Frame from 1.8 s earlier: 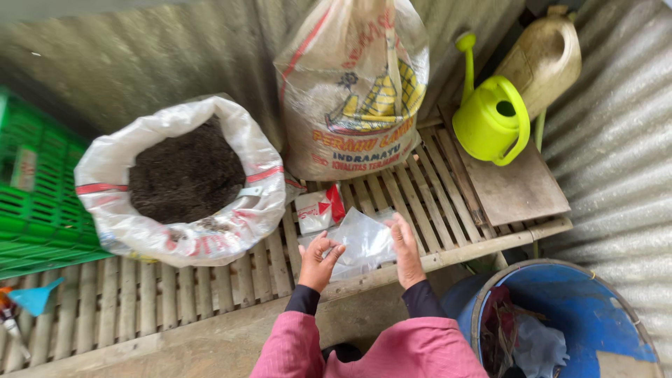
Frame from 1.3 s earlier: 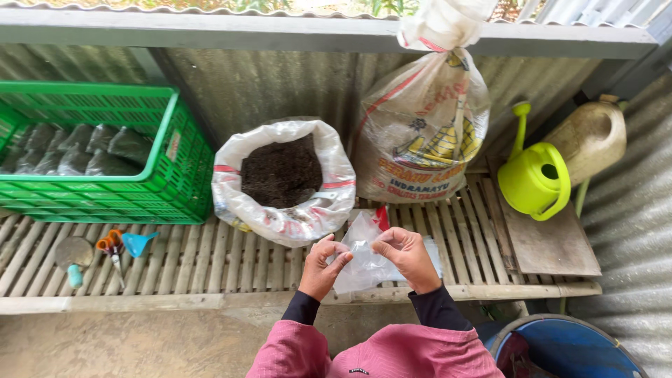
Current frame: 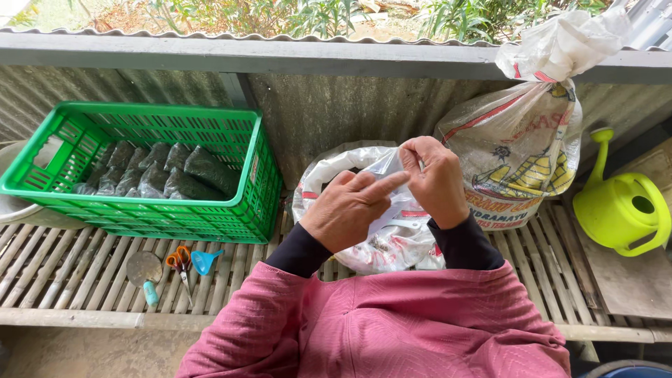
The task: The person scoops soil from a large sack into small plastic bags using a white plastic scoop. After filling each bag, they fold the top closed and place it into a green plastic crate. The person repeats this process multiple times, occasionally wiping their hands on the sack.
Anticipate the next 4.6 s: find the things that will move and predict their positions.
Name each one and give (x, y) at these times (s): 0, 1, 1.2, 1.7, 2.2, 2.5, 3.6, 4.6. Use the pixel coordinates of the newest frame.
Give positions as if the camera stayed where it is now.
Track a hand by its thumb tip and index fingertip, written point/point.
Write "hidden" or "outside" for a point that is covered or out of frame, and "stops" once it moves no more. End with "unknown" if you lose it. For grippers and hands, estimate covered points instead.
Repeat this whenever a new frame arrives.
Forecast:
small clear plastic bag: (388, 173) (360, 169) (354, 174) (352, 163) (351, 164) (352, 163) (353, 183) (360, 184)
white plastic scoop: hidden (380, 218) (376, 223) (354, 241) (338, 225) (367, 220) (384, 205) (384, 192)
left hand: (381, 212)/(382, 211) (346, 180)/(347, 177) (336, 183)/(339, 178) (331, 173)/(335, 164) (332, 173)/(335, 165) (333, 168)/(335, 162) (342, 187)/(339, 188) (359, 197)/(358, 193)
right hand: (401, 151)/(405, 149) (397, 217)/(396, 215) (390, 223)/(389, 222) (369, 236)/(361, 236) (347, 224)/(344, 220) (371, 214)/(368, 213) (394, 208)/(393, 203) (398, 187)/(395, 180)

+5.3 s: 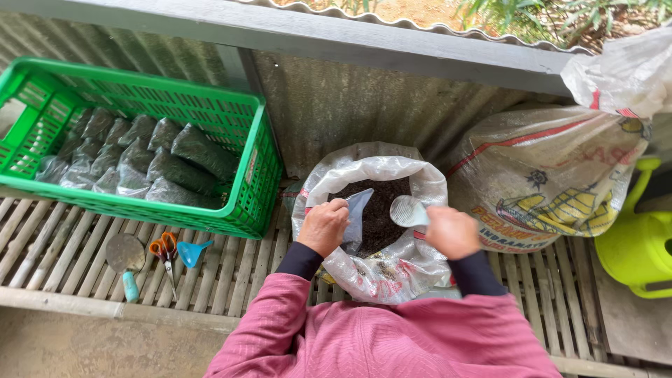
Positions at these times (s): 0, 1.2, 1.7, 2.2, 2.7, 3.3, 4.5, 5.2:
small clear plastic bag: (354, 217) (352, 218) (360, 221) (364, 218) (370, 203) (382, 209) (375, 210) (355, 216)
white plastic scoop: (411, 212) (392, 209) (409, 205) (412, 200) (403, 201) (414, 206) (379, 184) (390, 194)
left hand: (348, 223)/(343, 220) (351, 228)/(345, 222) (351, 221)/(357, 217) (364, 220)/(370, 214) (372, 226)/(398, 215) (378, 228)/(382, 223) (375, 230)/(370, 228) (347, 228)/(346, 224)
right hand: (433, 227)/(434, 221) (410, 228)/(411, 216) (435, 224)/(435, 210) (438, 221)/(437, 207) (433, 218)/(425, 207) (444, 217)/(443, 203) (381, 213)/(391, 212) (407, 220)/(401, 207)

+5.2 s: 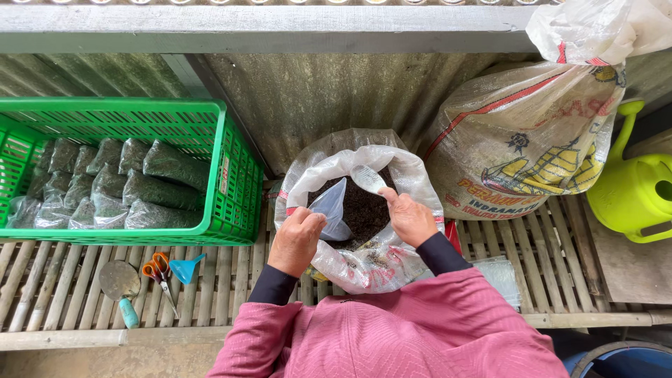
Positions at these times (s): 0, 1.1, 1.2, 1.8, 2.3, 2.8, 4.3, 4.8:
small clear plastic bag: (332, 211) (334, 209) (334, 208) (354, 201) (353, 213) (335, 219) (344, 202) (340, 210)
white plastic scoop: (371, 182) (362, 214) (372, 210) (386, 208) (362, 210) (384, 199) (375, 207) (364, 194)
left hand: (325, 224)/(323, 220) (327, 229)/(327, 223) (329, 229)/(330, 224) (349, 237)/(352, 234) (353, 236)/(354, 234) (329, 246)/(332, 243) (353, 235)/(350, 233) (340, 223)/(334, 223)
right hand: (391, 206)/(383, 194) (379, 224)/(377, 213) (389, 225)/(389, 212) (413, 214)/(407, 198) (380, 219)/(381, 216) (401, 215)/(398, 209) (401, 214)/(397, 199) (402, 206)/(393, 200)

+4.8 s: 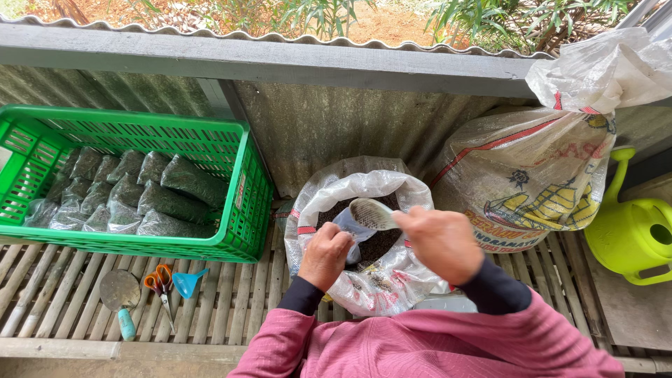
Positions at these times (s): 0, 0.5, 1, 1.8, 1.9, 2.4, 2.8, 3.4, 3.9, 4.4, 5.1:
white plastic scoop: (378, 215) (393, 214) (398, 218) (407, 227) (408, 225) (365, 229) (380, 218) (386, 226) (379, 240) (382, 223) (384, 235)
left hand: (352, 243)/(346, 242) (347, 250)/(342, 249) (344, 253)/(339, 250) (348, 249)/(346, 249) (349, 249)/(348, 249) (362, 254)/(357, 253) (348, 245)/(342, 244) (346, 249)/(342, 248) (347, 251)/(342, 249) (355, 250)/(351, 250) (341, 247)/(336, 247)
right hand: (413, 229)/(405, 223) (401, 231)/(402, 232) (396, 260)/(395, 256) (433, 245)/(425, 231) (435, 242)/(426, 227) (387, 236)/(387, 233) (418, 233)/(408, 222) (394, 247)/(395, 242) (391, 254)/(391, 241) (413, 234)/(407, 219) (405, 239)/(403, 238)

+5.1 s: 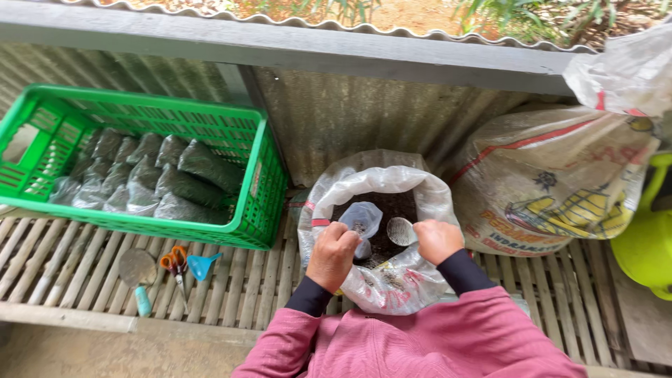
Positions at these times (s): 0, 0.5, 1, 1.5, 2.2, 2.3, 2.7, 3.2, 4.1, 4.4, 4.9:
white plastic scoop: (402, 231) (381, 250) (385, 233) (421, 223) (384, 222) (384, 220) (401, 210) (400, 201) (419, 219) (401, 229) (374, 221)
left hand: (359, 242)/(354, 241) (355, 246)/(350, 244) (352, 244)/(347, 243) (365, 242)/(362, 242) (380, 250)/(375, 249) (375, 244)/(368, 244) (363, 241)/(358, 239) (360, 243)/(355, 240) (364, 244)/(361, 242) (372, 249)/(369, 248) (371, 242)/(364, 242)
right hand: (424, 236)/(421, 235) (388, 254)/(389, 248) (397, 244)/(398, 233) (447, 241)/(442, 227) (408, 235)/(406, 233) (416, 234)/(409, 230) (419, 227)/(415, 220) (400, 220)/(398, 205) (443, 243)/(437, 222) (429, 245)/(423, 223) (401, 233)/(395, 226)

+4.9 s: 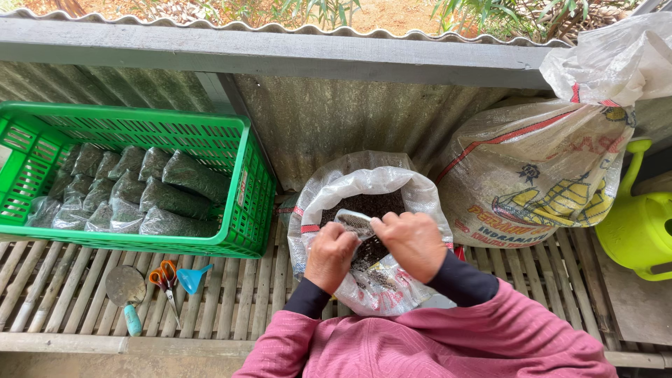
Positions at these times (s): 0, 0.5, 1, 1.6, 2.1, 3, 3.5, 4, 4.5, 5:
small clear plastic bag: (353, 228) (344, 223) (345, 226) (348, 225) (355, 229) (338, 223) (341, 228) (343, 227) (345, 221) (347, 211)
white plastic scoop: (359, 220) (388, 224) (366, 236) (400, 213) (369, 225) (376, 221) (356, 233) (389, 211) (364, 213) (389, 224)
left hand: (357, 241)/(351, 243) (341, 237)/(336, 235) (341, 240)/(337, 238) (346, 243)/(343, 240) (357, 250)/(354, 248) (341, 248)/(334, 250) (340, 251)/(338, 249) (344, 247)/(345, 244) (350, 246)/(350, 242) (350, 225)/(350, 226)
right hand: (387, 231)/(380, 225) (405, 234)/(402, 233) (374, 245)/(373, 234) (426, 230)/(421, 212) (395, 230)/(391, 225) (392, 238)/(390, 231) (354, 236)/(354, 225) (414, 231)/(411, 212) (401, 224)/(387, 209) (409, 239)/(406, 226)

